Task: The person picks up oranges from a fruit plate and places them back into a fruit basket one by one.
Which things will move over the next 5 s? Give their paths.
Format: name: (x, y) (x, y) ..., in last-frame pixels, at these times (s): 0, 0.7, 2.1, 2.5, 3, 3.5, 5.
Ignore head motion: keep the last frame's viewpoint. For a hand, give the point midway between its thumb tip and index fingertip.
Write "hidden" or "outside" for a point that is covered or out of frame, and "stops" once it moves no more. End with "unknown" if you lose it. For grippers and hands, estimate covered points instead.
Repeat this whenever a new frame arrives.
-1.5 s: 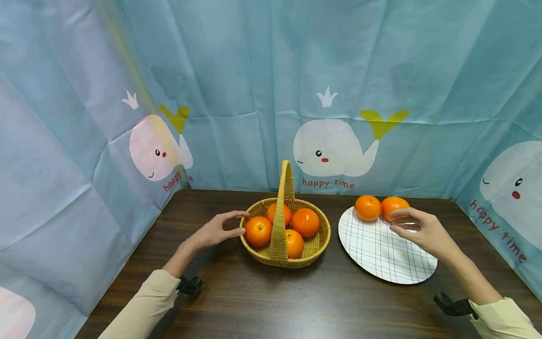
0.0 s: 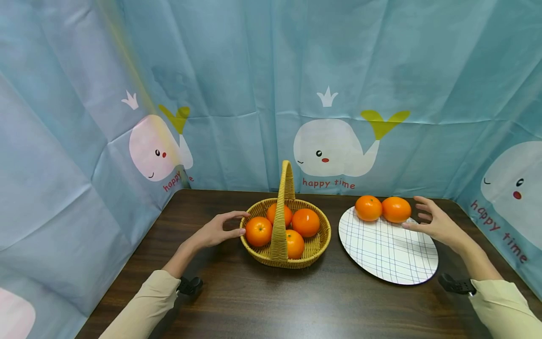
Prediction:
orange: (396, 209) (397, 210) (412, 217) (408, 213) (399, 210) (387, 207) (334, 201)
right hand: (408, 212) (395, 208) (414, 217) (411, 212) (401, 211) (389, 208) (334, 201)

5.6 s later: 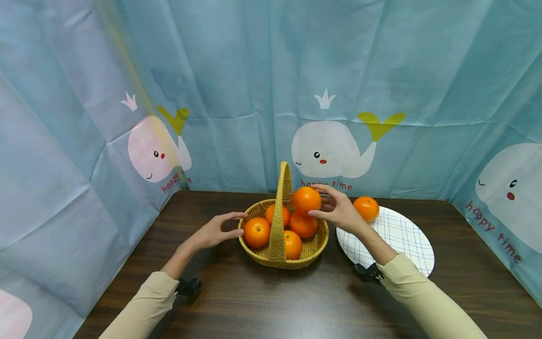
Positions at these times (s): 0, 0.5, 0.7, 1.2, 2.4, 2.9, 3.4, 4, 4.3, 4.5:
right hand: (306, 200) (298, 199) (298, 199) (318, 200) (375, 218) (385, 221) (385, 214) (367, 208) (361, 206) (362, 206)

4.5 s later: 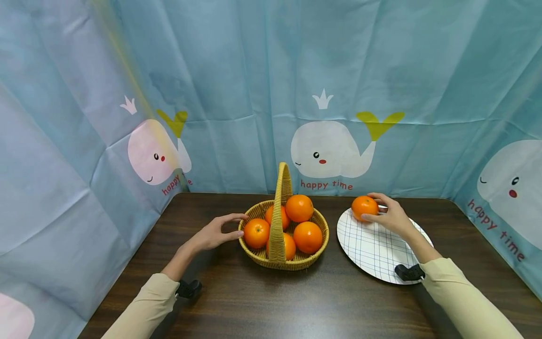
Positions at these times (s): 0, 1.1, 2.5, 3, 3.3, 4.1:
orange: (365, 209) (372, 215) (335, 220) (314, 232) (308, 239) (300, 243)
right hand: (362, 206) (371, 213) (335, 219) (313, 233) (306, 243) (306, 247)

